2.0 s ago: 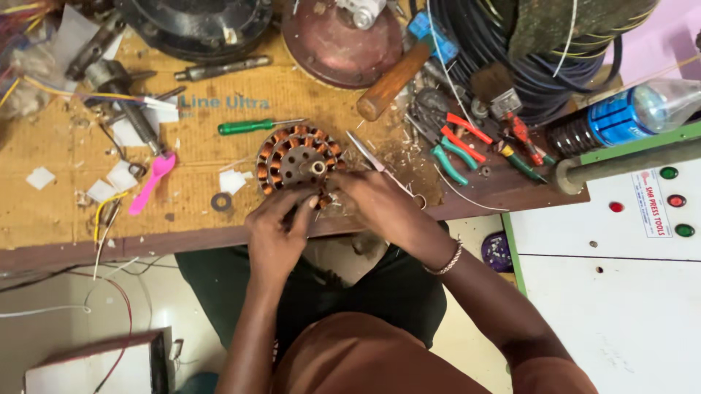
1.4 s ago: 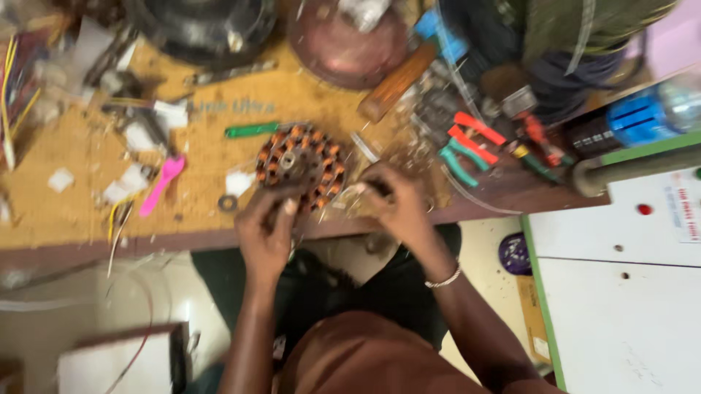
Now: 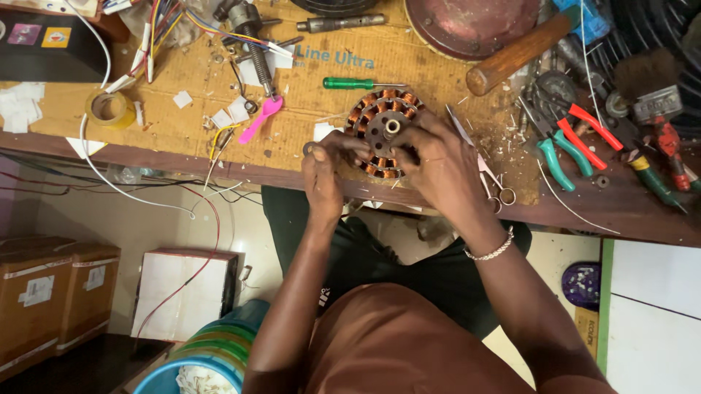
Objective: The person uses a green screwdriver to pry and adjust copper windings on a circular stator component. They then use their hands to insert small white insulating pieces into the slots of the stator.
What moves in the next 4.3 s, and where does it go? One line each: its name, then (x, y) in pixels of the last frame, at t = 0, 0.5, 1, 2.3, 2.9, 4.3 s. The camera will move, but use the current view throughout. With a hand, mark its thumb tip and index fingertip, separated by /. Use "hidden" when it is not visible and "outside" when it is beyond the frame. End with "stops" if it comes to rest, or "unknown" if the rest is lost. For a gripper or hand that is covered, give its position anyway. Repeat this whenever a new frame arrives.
circular stator with copper windings: (386, 132) (391, 136) (396, 137) (399, 134) (402, 135) (385, 135)
left hand: (317, 149)/(363, 148) (323, 153)/(366, 152) (338, 160)/(371, 158) (349, 172)/(381, 163) (344, 175)/(373, 165) (348, 153)/(355, 150)
right hand: (398, 153)/(401, 143) (437, 143)/(436, 143) (421, 166)/(424, 156) (407, 154)/(413, 149) (440, 170)/(437, 171) (403, 180)/(408, 162)

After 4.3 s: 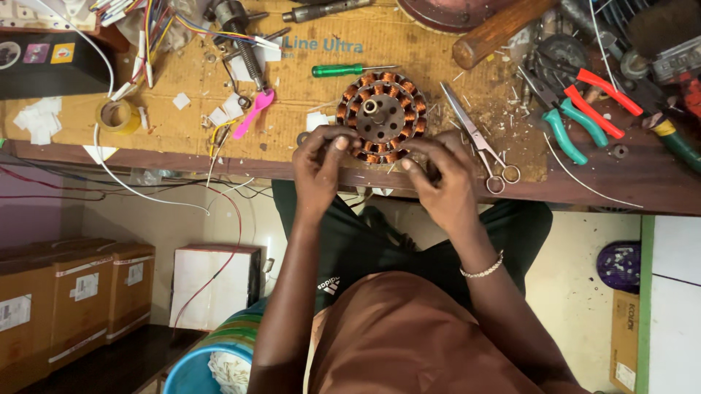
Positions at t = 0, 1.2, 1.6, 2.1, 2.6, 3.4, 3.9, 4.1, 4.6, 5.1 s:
left hand: (345, 139)/(352, 136) (331, 136)/(359, 136) (333, 136)/(361, 134) (331, 137)/(357, 136) (329, 140)/(357, 138) (364, 159)/(374, 147) (395, 160)/(390, 143) (404, 185)/(401, 170) (425, 244)/(428, 225) (414, 227)/(415, 220)
right hand: (403, 162)/(406, 143) (434, 153)/(438, 151) (485, 112)/(481, 116) (414, 150)/(408, 137) (421, 142)/(420, 134) (476, 153)/(469, 159) (490, 186)/(484, 191) (468, 199)/(465, 204) (428, 236)/(434, 236) (433, 234)/(434, 227)

